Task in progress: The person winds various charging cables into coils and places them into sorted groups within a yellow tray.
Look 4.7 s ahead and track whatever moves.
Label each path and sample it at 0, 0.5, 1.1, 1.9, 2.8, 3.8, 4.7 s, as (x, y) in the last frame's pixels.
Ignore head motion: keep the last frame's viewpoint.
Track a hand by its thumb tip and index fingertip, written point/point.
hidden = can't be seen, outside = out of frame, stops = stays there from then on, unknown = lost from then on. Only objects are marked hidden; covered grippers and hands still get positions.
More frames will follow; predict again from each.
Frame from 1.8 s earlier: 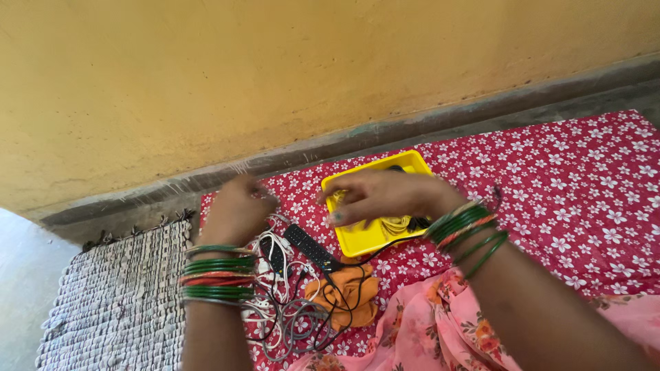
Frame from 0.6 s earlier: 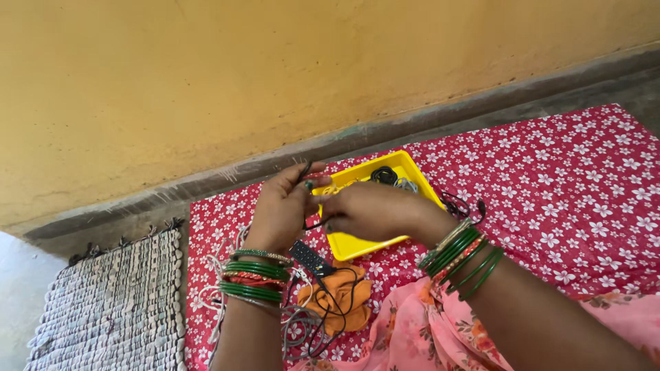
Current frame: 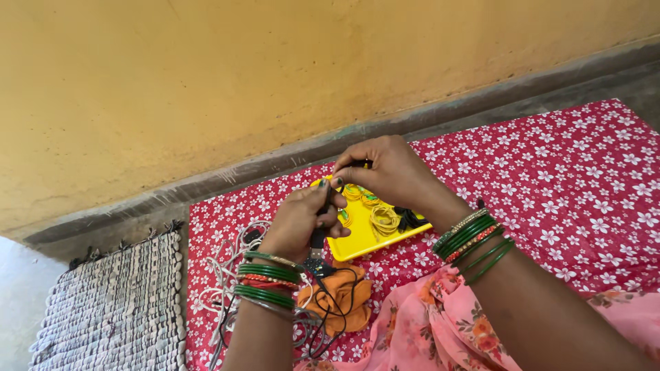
thick black cable: (330, 196) (310, 166) (354, 215) (274, 174) (377, 212) (352, 220) (179, 196)
left hand: (322, 183)/(339, 204) (277, 154)/(302, 163) (343, 171)/(352, 183) (237, 142)/(259, 156) (328, 186)/(334, 223) (327, 184)/(319, 192) (159, 198)/(163, 204)
right hand: (340, 176)/(339, 169) (327, 175)/(323, 187) (373, 210)/(376, 201) (318, 203)/(309, 211) (344, 189)/(344, 185) (349, 257)/(350, 229) (405, 176)/(409, 169)

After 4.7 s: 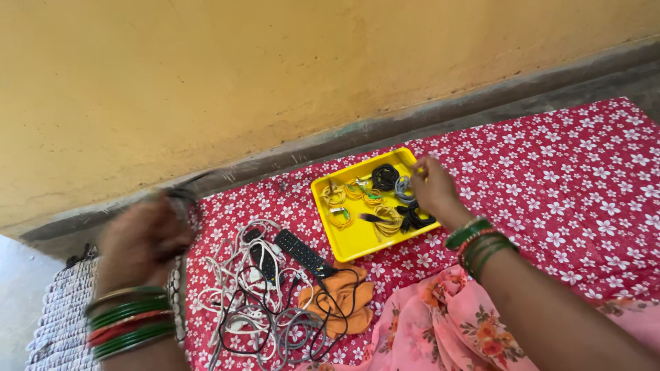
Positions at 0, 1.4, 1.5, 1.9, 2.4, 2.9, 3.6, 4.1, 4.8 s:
thick black cable: (184, 196) (282, 201) (275, 196) (282, 202) (307, 216) (272, 214) (306, 216) (283, 213) (315, 203)
left hand: (164, 198)/(167, 204) (273, 171)/(281, 164) (267, 168)/(271, 162) (289, 204)/(297, 213) (288, 192)/(318, 214) (246, 178)/(263, 182) (299, 193)/(320, 220) (257, 171)/(276, 178) (311, 198)/(315, 225)
right hand: (411, 176)/(415, 168) (300, 225)/(305, 238) (292, 235)/(299, 245) (309, 211)/(306, 207) (316, 185)/(309, 180) (293, 223)/(293, 225) (323, 181)/(319, 178) (309, 210)/(311, 220) (325, 215)/(323, 209)

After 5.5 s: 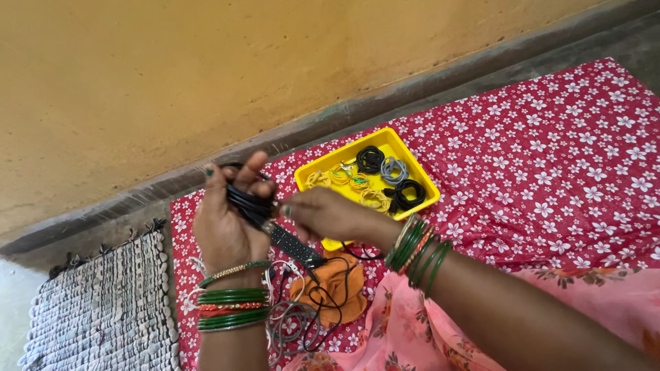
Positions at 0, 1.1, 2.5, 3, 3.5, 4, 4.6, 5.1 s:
thick black cable: (247, 201) (286, 197) (313, 209) (295, 212) (298, 205) (276, 206) (308, 213) (300, 207)
left hand: (205, 171)/(230, 174) (253, 185)/(270, 199) (289, 197)/(299, 216) (283, 186)/(291, 197) (287, 193)/(296, 198) (256, 186)/(269, 205) (309, 199)/(308, 194) (295, 187)/(296, 190)
right hand: (284, 208)/(287, 226) (294, 189)/(284, 197) (312, 179)/(311, 191) (294, 177)/(283, 194) (298, 236)/(293, 172) (296, 196)/(291, 180) (318, 176)/(322, 185) (332, 173)/(303, 192)

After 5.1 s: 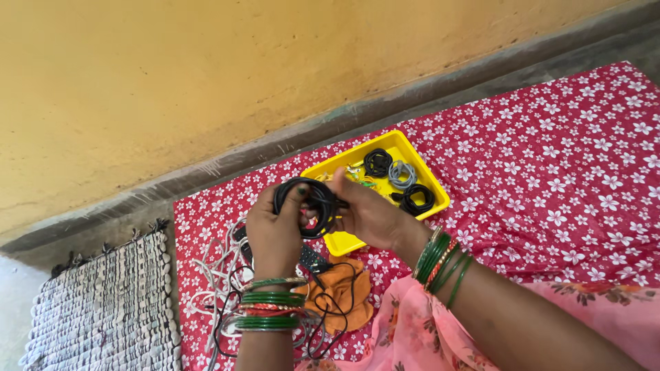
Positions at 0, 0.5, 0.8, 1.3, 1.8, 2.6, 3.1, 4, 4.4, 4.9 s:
thick black cable: (306, 206) (302, 206) (305, 215) (268, 199) (274, 193) (312, 196) (327, 208) (334, 227) (337, 235) (356, 245)
left hand: (302, 186)/(303, 189) (292, 189)/(301, 194) (289, 193)/(300, 193) (246, 183)/(258, 198) (250, 190)/(261, 193) (298, 197)/(303, 194) (318, 218)/(326, 222) (326, 236)/(331, 234) (327, 248)/(331, 238) (343, 254)/(353, 262)
right hand: (340, 173)/(310, 192) (304, 226)/(309, 178) (302, 222)/(288, 191) (292, 235)/(284, 225) (319, 190)/(315, 186) (323, 205)/(312, 195) (335, 213)/(332, 205) (344, 235)/(344, 222) (343, 244)/(340, 226) (365, 242)/(358, 248)

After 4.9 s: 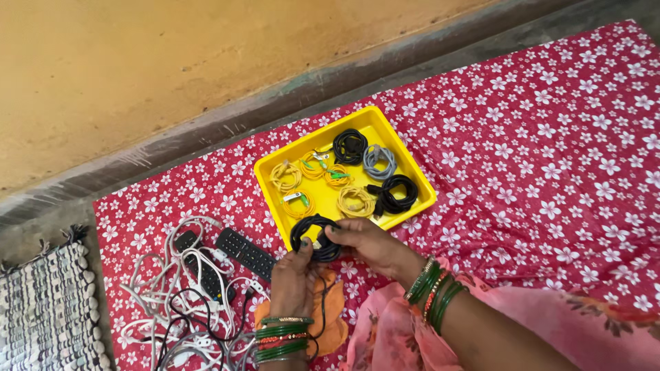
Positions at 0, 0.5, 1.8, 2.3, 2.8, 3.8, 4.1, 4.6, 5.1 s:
thick black cable: (317, 238) (320, 210) (312, 184) (277, 216) stops
thin black cable: (322, 309) (322, 309) (322, 309) (283, 337) (268, 337) (78, 236) (70, 298) (186, 244) (128, 251)
left hand: (306, 243)/(317, 250) (315, 226)/(317, 223) (324, 208)/(305, 198) (258, 292)/(260, 284) (272, 290)/(259, 272) (108, 176)/(130, 193) (70, 180)/(95, 163) (222, 178)/(248, 193) (135, 165)/(173, 165)
right hand: (328, 230)/(322, 236) (335, 212)/(338, 212) (326, 202)/(329, 189) (267, 286)/(265, 281) (276, 280)/(285, 272) (201, 179)/(191, 186) (190, 260)/(211, 249) (240, 177)/(243, 170) (223, 200)/(224, 212)

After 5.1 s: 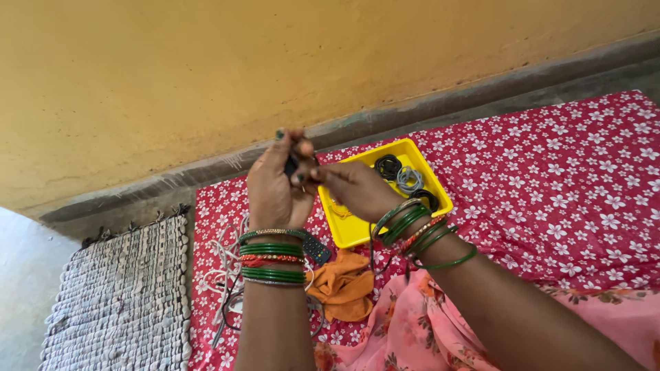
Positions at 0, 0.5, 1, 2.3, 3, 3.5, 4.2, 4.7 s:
thin black cable: (295, 168) (314, 182) (336, 175) (345, 186) (322, 200) (328, 168) (344, 188) (339, 172)
left hand: (279, 133)/(301, 137) (299, 155)/(305, 163) (318, 147)/(336, 169) (338, 165)/(343, 184) (323, 165)/(335, 185) (322, 163)/(311, 135) (348, 188)/(355, 192) (331, 162)/(343, 162)
right hand: (318, 177)/(315, 189) (328, 186)/(331, 182) (349, 151)/(342, 153) (353, 165)/(344, 159) (340, 174)/(338, 181) (336, 164)/(347, 157) (356, 152)/(353, 149) (354, 150)/(349, 151)

